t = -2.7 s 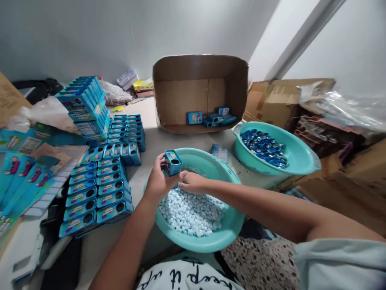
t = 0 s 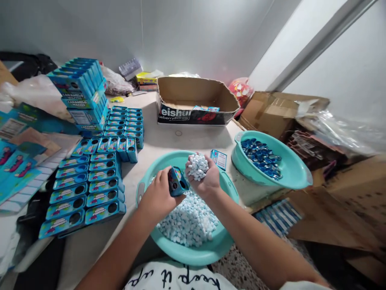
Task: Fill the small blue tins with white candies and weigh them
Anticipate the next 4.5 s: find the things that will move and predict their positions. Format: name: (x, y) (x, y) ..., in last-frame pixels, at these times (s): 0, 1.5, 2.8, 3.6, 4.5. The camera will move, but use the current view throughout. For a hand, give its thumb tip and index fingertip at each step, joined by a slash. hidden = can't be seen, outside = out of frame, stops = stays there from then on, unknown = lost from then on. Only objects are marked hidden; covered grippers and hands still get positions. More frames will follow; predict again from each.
small blue candy tin: (177, 181) (176, 188) (174, 184) (178, 190) (175, 185)
handful of white candies: (197, 167) (187, 178) (180, 180) (178, 185) hidden
left hand: (181, 195)/(171, 168) (182, 200)/(178, 170) (179, 196)/(179, 177) (182, 202)/(182, 174) (179, 197)/(175, 166)
right hand: (201, 156)/(199, 155) (195, 162)/(189, 167) (197, 162)/(187, 172) (197, 166)/(188, 176) (175, 175)/(171, 167)

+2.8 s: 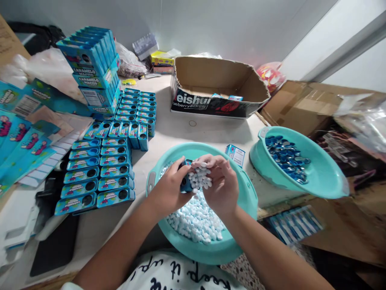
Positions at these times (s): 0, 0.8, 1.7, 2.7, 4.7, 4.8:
small blue candy tin: (187, 178) (192, 185) (189, 179) (187, 178) (181, 171) (182, 171)
left hand: (191, 191)/(193, 171) (194, 197)/(198, 168) (192, 192)/(191, 159) (194, 191)/(187, 158) (185, 182)/(180, 152) (185, 183)/(181, 152)
right hand: (224, 158)/(209, 168) (226, 164)/(211, 173) (190, 169)/(186, 159) (197, 177)/(186, 175) unknown

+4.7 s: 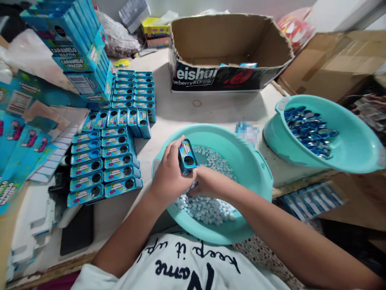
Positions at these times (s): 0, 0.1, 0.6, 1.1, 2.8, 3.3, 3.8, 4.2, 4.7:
small blue candy tin: (187, 156) (187, 156) (197, 166) (194, 168) (186, 159) (187, 160) (183, 155) (182, 156) (166, 143)
handful of white candies: hidden hidden (228, 154) (205, 162) hidden hidden hidden hidden hidden
left hand: (192, 168)/(185, 136) (192, 168)/(185, 136) (202, 182)/(199, 141) (200, 180)/(197, 143) (192, 169)/(190, 153) (194, 170)/(189, 158) (188, 165)/(184, 145) (186, 166)/(182, 141) (173, 156)/(166, 121)

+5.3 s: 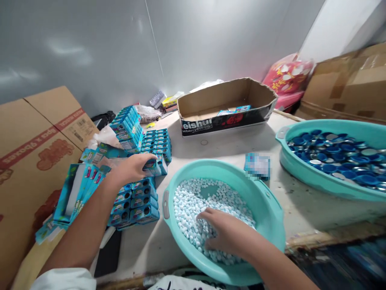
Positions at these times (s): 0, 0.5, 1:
small blue candy tin: (151, 167) (153, 169) (155, 178)
left hand: (146, 171)/(157, 161) (152, 173)/(155, 178) (157, 179)/(156, 186)

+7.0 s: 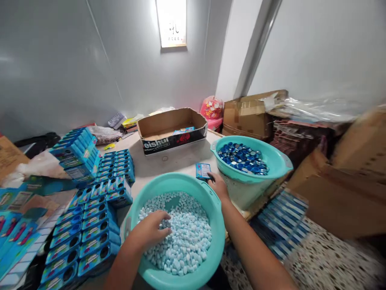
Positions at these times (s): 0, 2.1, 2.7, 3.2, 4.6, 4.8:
small blue candy tin: (203, 172) (155, 197) (150, 196) (144, 192) hidden hidden
left hand: (167, 231)/(169, 220) (160, 206)/(152, 203) (154, 206)/(147, 200) (149, 203)/(140, 188) unknown
right hand: (208, 179)/(204, 172) (157, 215)/(152, 227) (151, 211)/(142, 222) (163, 194)/(159, 200) unknown

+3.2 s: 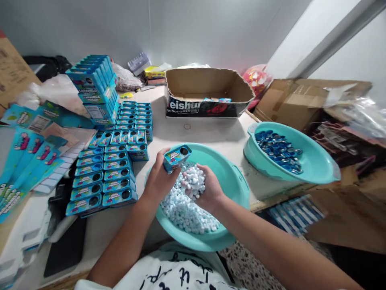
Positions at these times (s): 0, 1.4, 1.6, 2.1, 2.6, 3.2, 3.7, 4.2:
small blue candy tin: (177, 156) hidden hidden (185, 165) (184, 165) (188, 170) (188, 165) (187, 164)
handful of white candies: (193, 180) hidden hidden hidden (194, 155) (194, 154) (193, 156) (195, 153)

